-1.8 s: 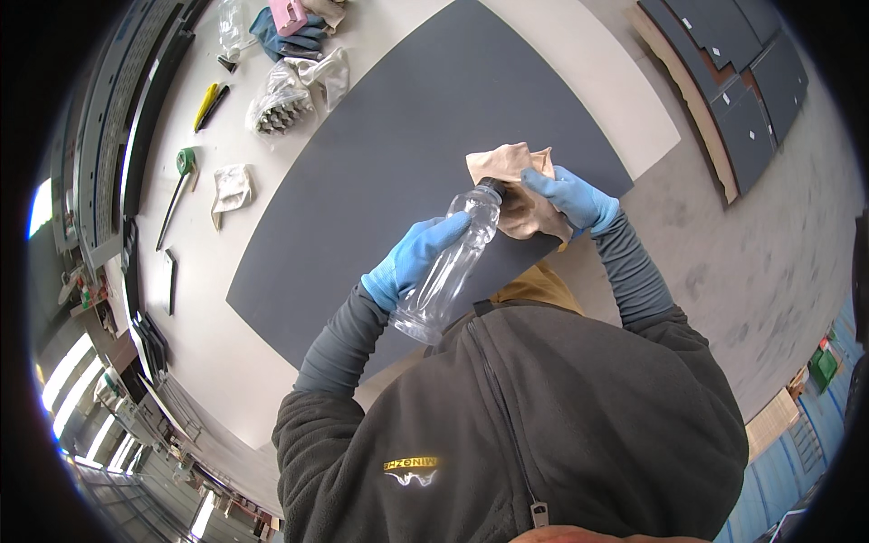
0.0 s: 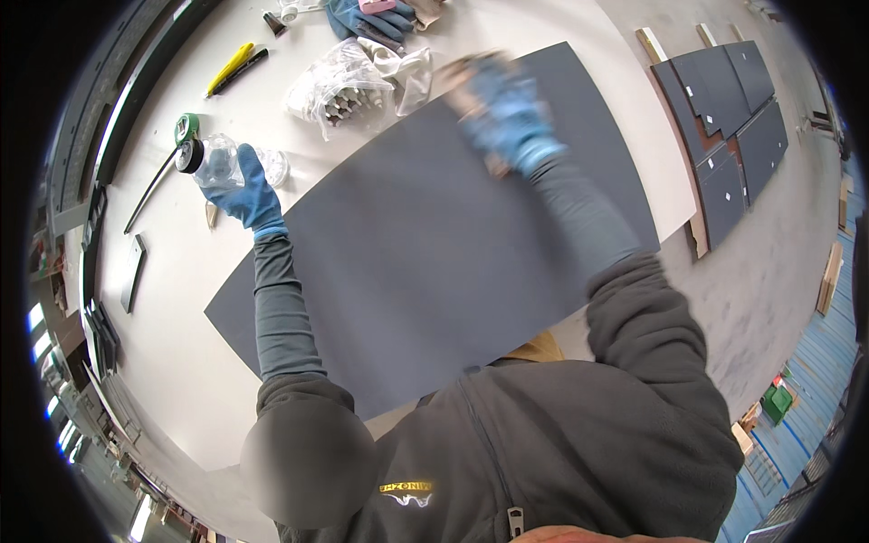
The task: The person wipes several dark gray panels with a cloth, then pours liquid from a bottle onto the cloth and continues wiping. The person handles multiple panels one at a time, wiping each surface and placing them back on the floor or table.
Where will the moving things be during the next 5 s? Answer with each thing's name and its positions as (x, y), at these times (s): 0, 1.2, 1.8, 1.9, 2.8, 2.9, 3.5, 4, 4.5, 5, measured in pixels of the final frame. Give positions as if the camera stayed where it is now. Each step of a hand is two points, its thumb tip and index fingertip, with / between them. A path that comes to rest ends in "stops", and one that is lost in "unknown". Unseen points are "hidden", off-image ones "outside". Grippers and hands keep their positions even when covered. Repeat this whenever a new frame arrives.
clear plastic bottle with black cap: (231, 163) (248, 134) stops
beige wiping cloth: (478, 98) (534, 112) (630, 192) (643, 235) (600, 238) (537, 270) (356, 411) (363, 441) (602, 259) (569, 270)
left hand: (246, 144)/(207, 153) (365, 260)/(309, 229) (358, 256)/(302, 225) (361, 254)/(303, 222) (368, 249)/(310, 220) (372, 247)/(311, 218) (362, 260)/(318, 215) (357, 260)/(314, 214) stops
right hand: (470, 120)/(480, 77) (514, 139)/(521, 91) (605, 185)/(640, 170) (623, 224)/(659, 216) (564, 260)/(597, 221) (500, 306)/(523, 255) (342, 454)/(327, 439) (385, 441)/(367, 435) (582, 270)/(603, 252) (561, 285)/(567, 266)

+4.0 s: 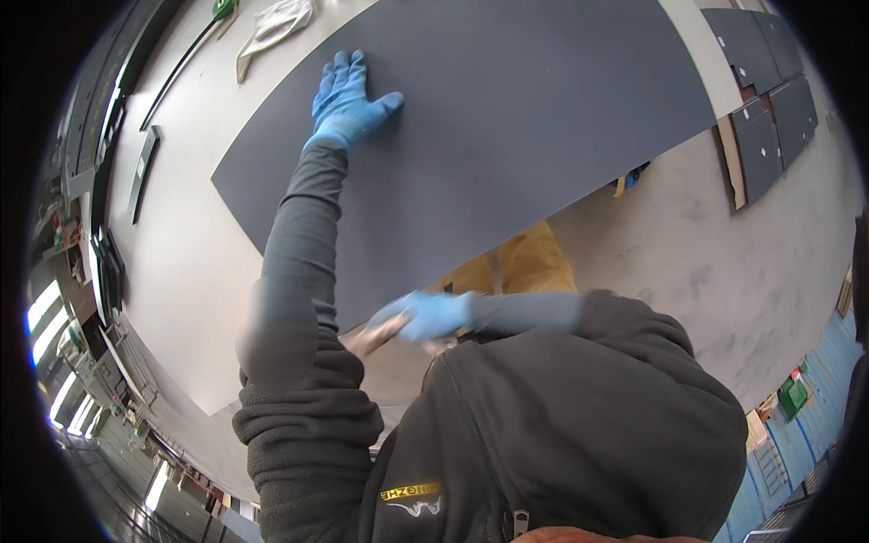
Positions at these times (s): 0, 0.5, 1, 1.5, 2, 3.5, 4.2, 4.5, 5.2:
beige wiping cloth: (380, 334) (664, 113) (631, 124) (450, 227) (389, 385) (699, 82) (296, 284) (309, 421) (630, 66)
left hand: (397, 96)/(354, 52) (391, 97)/(350, 55) (390, 98)/(350, 55) (399, 92)/(357, 50) (377, 72)/(349, 63) (339, 320)/(357, 305) (355, 324)/(369, 311) (342, 433)/(329, 441) (341, 330)/(357, 322)
right hand: (410, 335)/(387, 327) (644, 127)/(664, 104) (624, 142)/(629, 118) (443, 255)/(429, 225) (337, 368)/(345, 374) (697, 69)/(692, 64) (307, 304)/(289, 296) (309, 424)/(302, 422) (623, 66)/(629, 62)

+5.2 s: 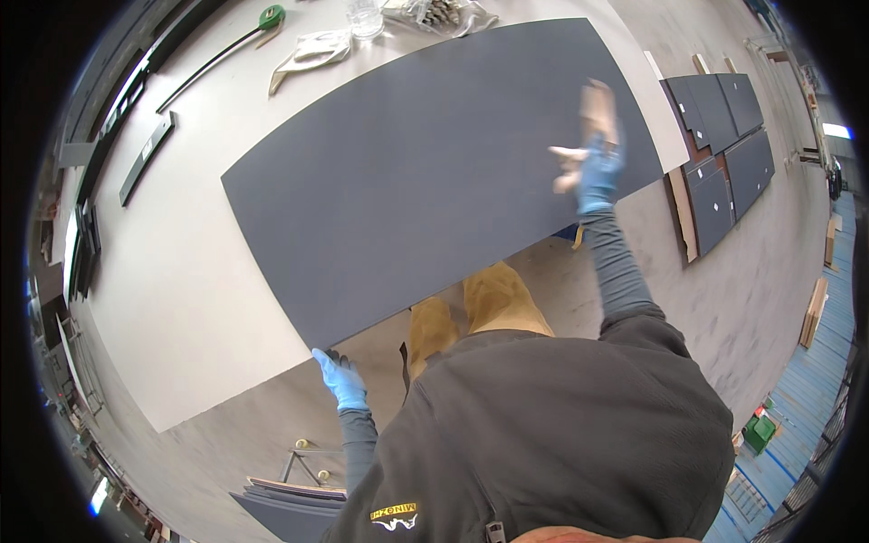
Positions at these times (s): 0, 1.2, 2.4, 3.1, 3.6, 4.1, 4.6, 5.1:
beige wiping cloth: (592, 130) (287, 426) (474, 66) (257, 378) (245, 321) (606, 56) (499, 58) (257, 157)
left hand: (315, 351)/(328, 348) (305, 457)/(291, 464) (328, 337)/(339, 338) (310, 383)/(320, 369) (325, 399)/(307, 410) (313, 340)/(329, 338) (322, 340)/(338, 338) (333, 334)/(353, 344)
right hand: (586, 130)/(592, 127) (267, 423)/(259, 423) (444, 77)/(457, 54) (252, 379)/(246, 371) (242, 295)/(234, 295) (600, 48)/(605, 39) (483, 74)/(485, 49) (255, 182)/(239, 165)

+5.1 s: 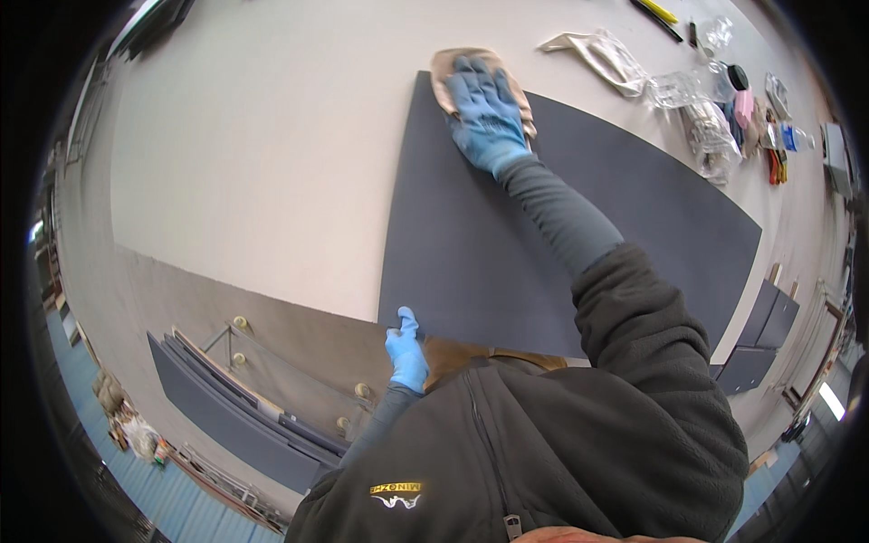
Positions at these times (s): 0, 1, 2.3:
beige wiping cloth: (478, 92) (379, 389) (396, 302)
left hand: (400, 307)/(410, 327) (377, 378)/(327, 367) (372, 352)/(362, 347)
right hand: (451, 113)/(451, 80) (357, 383)/(342, 378) (394, 329)/(376, 312)

